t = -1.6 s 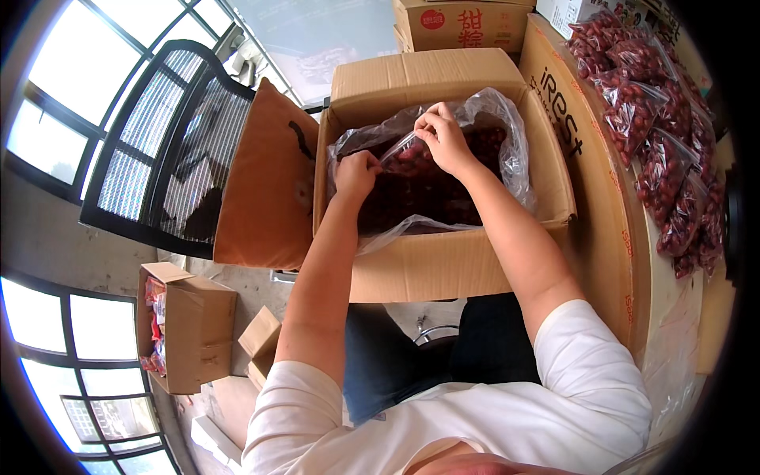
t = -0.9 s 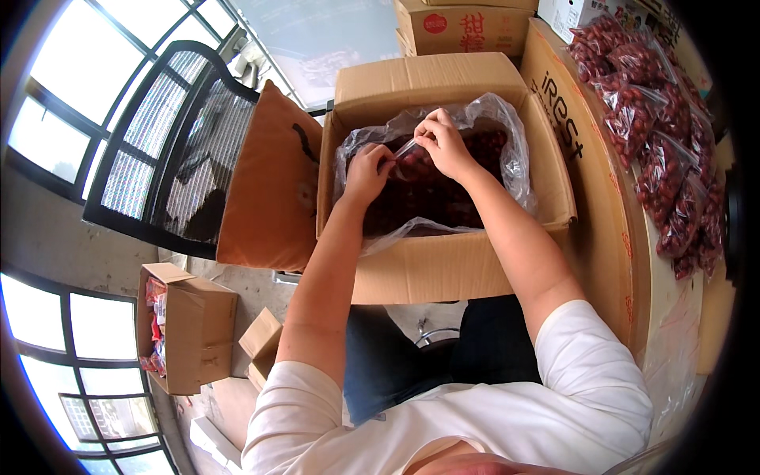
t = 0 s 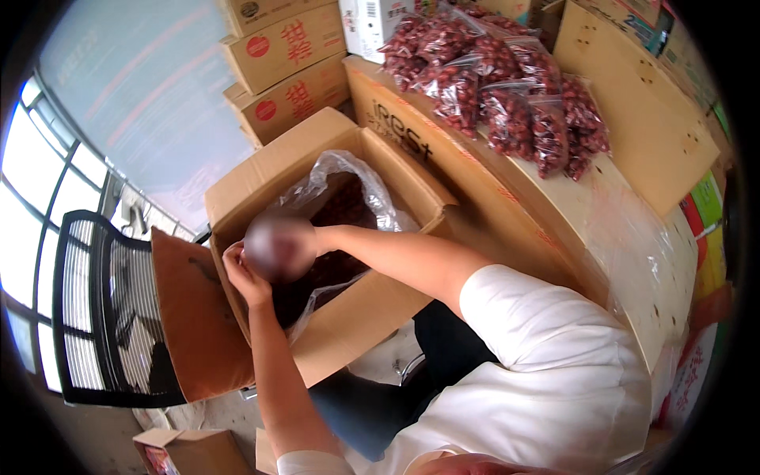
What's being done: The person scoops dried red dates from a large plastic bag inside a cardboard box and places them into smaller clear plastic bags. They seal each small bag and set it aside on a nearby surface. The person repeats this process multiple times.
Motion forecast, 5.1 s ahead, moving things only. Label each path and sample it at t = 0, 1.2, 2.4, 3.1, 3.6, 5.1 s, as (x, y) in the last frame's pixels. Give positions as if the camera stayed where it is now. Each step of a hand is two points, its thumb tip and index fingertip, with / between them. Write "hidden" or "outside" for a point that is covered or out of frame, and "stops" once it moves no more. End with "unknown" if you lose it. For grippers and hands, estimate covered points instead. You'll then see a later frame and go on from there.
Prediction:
clear zip bag of red dates: (280, 249) (582, 109) stops
small clear zip bag: hidden (610, 224) (609, 225) (539, 114) (296, 218) (303, 248)
left hand: (242, 249)/(241, 245) (241, 250)/(246, 253) (241, 247)/(247, 254) (247, 248)/(251, 253) (269, 246)/(257, 234) (282, 249)/(281, 247)
right hand: (288, 275)/(271, 262) (630, 107)/(634, 103) (613, 208)/(620, 198) (560, 101)/(562, 95) (313, 200)/(318, 194) (306, 234)/(308, 232)

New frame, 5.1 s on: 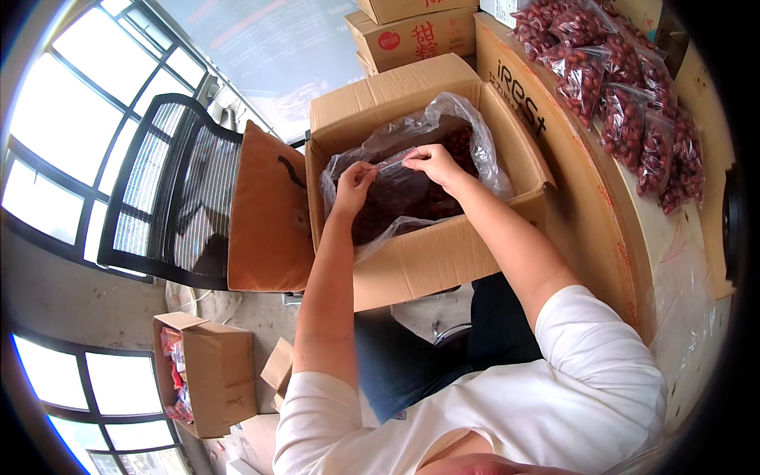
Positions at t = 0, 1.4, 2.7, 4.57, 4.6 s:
small clear zip bag: (395, 178) (381, 164) (370, 161) (388, 175) (387, 176)
left hand: (375, 172)/(374, 170) (357, 173)/(354, 162) (352, 168)/(344, 157) (370, 186)/(365, 169) (371, 186)/(365, 169)
right hand: (404, 164)/(406, 163) (416, 168)/(427, 157) (353, 218)/(345, 205) (392, 233)/(386, 222) (395, 229)/(392, 218)

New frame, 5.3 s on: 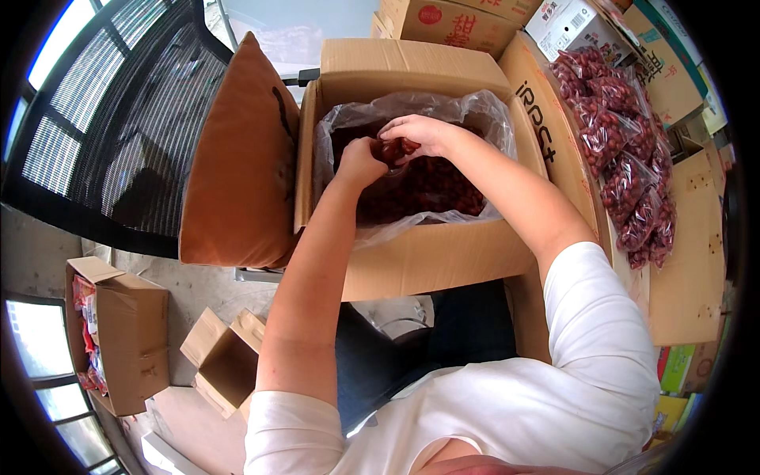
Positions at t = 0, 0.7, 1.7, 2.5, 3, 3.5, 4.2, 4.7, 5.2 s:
small clear zip bag: (389, 164) (377, 134) (379, 135) (381, 135) (383, 138) (386, 141) (393, 156) (393, 166) (391, 171)
handful of red dates: hidden hidden hidden hidden hidden hidden (419, 137) (405, 146) hidden
left hand: (384, 170)/(381, 150) (364, 139)/(358, 117) (365, 136)/(362, 118) (368, 141)/(366, 124) (366, 140)/(366, 121) (371, 146)/(370, 127) (385, 158)/(381, 132) (393, 165)/(387, 139) (385, 166)/(379, 146)
right hand: (383, 134)/(379, 137) (384, 188)/(383, 176) (350, 214)/(334, 202) (354, 214)/(338, 201) (355, 220)/(339, 208) (355, 225)/(338, 213) (405, 149)/(403, 138) (400, 165)/(391, 147) (389, 133)/(383, 135)

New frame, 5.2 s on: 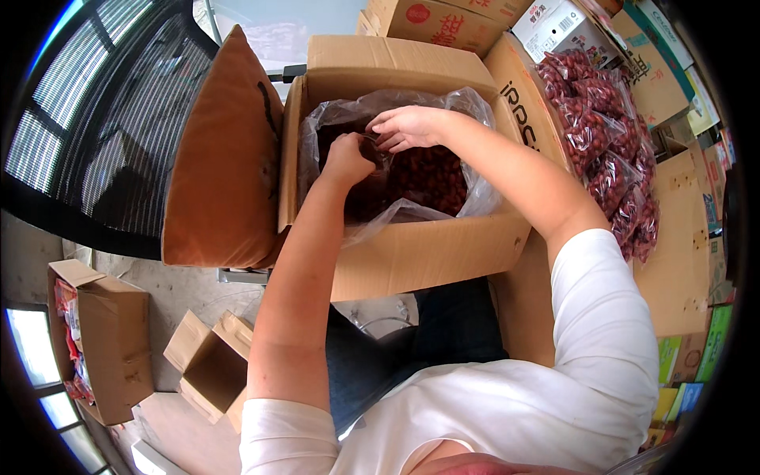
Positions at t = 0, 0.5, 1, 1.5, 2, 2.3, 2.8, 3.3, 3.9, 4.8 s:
small clear zip bag: (375, 169) (364, 133) (359, 135) (360, 130) (363, 132) (362, 132) (364, 134) (365, 135) (369, 139) (366, 143)
left hand: (369, 164)/(363, 143) (353, 139)/(342, 118) (348, 139)/(339, 120) (348, 136)/(340, 117) (350, 136)/(341, 115) (350, 136)/(341, 116) (350, 140)/(344, 121) (351, 140)/(344, 120) (359, 144)/(350, 122) (353, 147)/(344, 126)
right hand: (374, 130)/(367, 132) (408, 159)/(414, 142) (385, 176)/(398, 157) (343, 191)/(336, 182) (327, 203)/(314, 196) (336, 209)/(322, 202) (347, 220)/(332, 214) (347, 224)/(331, 220) (396, 106)/(394, 109) (397, 104)/(398, 113)

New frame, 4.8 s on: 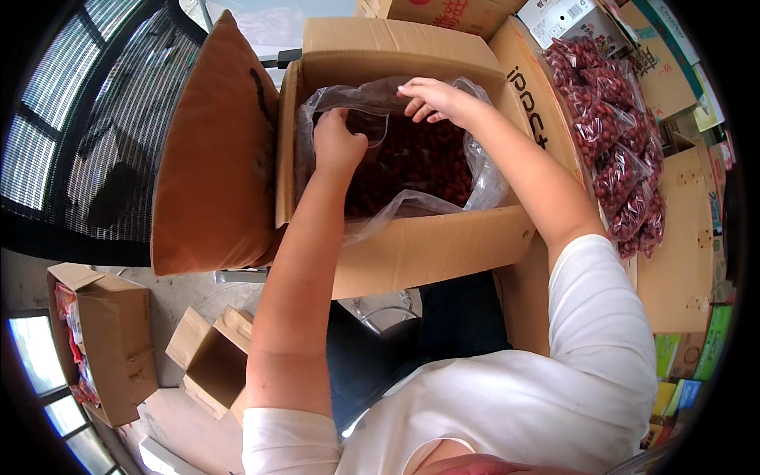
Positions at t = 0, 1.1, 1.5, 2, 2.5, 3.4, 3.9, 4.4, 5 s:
small clear zip bag: (368, 131) (359, 121) (359, 120) (358, 119) (359, 118) (360, 119) stops
right hand: (401, 89)/(401, 98) (364, 187)/(359, 174) (367, 191)/(356, 177) (348, 197)/(347, 170) (329, 199)/(318, 183) (338, 204)/(322, 190) (338, 206)/(322, 194) (348, 214)/(327, 204) (353, 190)/(342, 185)

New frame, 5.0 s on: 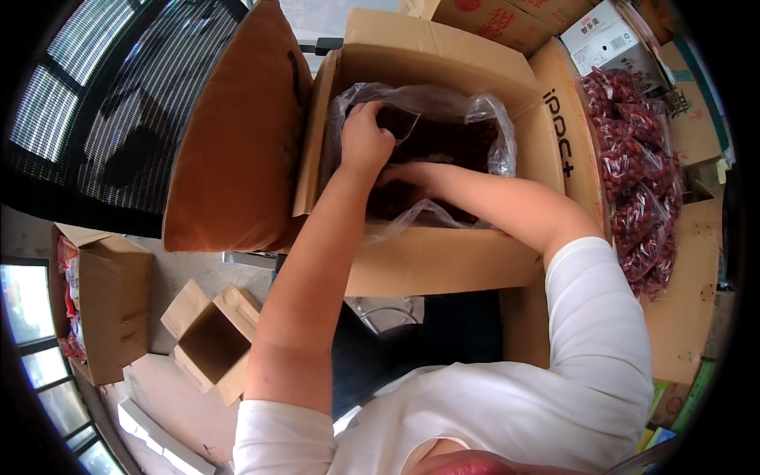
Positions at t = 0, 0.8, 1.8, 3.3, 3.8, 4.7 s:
small clear zip bag: (398, 123) (394, 129) (386, 118) (382, 108) (386, 110) (398, 120)
left hand: (377, 128)/(380, 105) (389, 130)/(383, 105) (371, 123)/(366, 99) (363, 115)/(359, 89) (366, 116)/(363, 88) (374, 121)/(375, 93)
right hand: (377, 188)/(367, 181) (408, 79)/(400, 80) (413, 127)/(414, 118) (375, 136)/(381, 113) (361, 159)/(352, 147) (361, 216)/(356, 217)

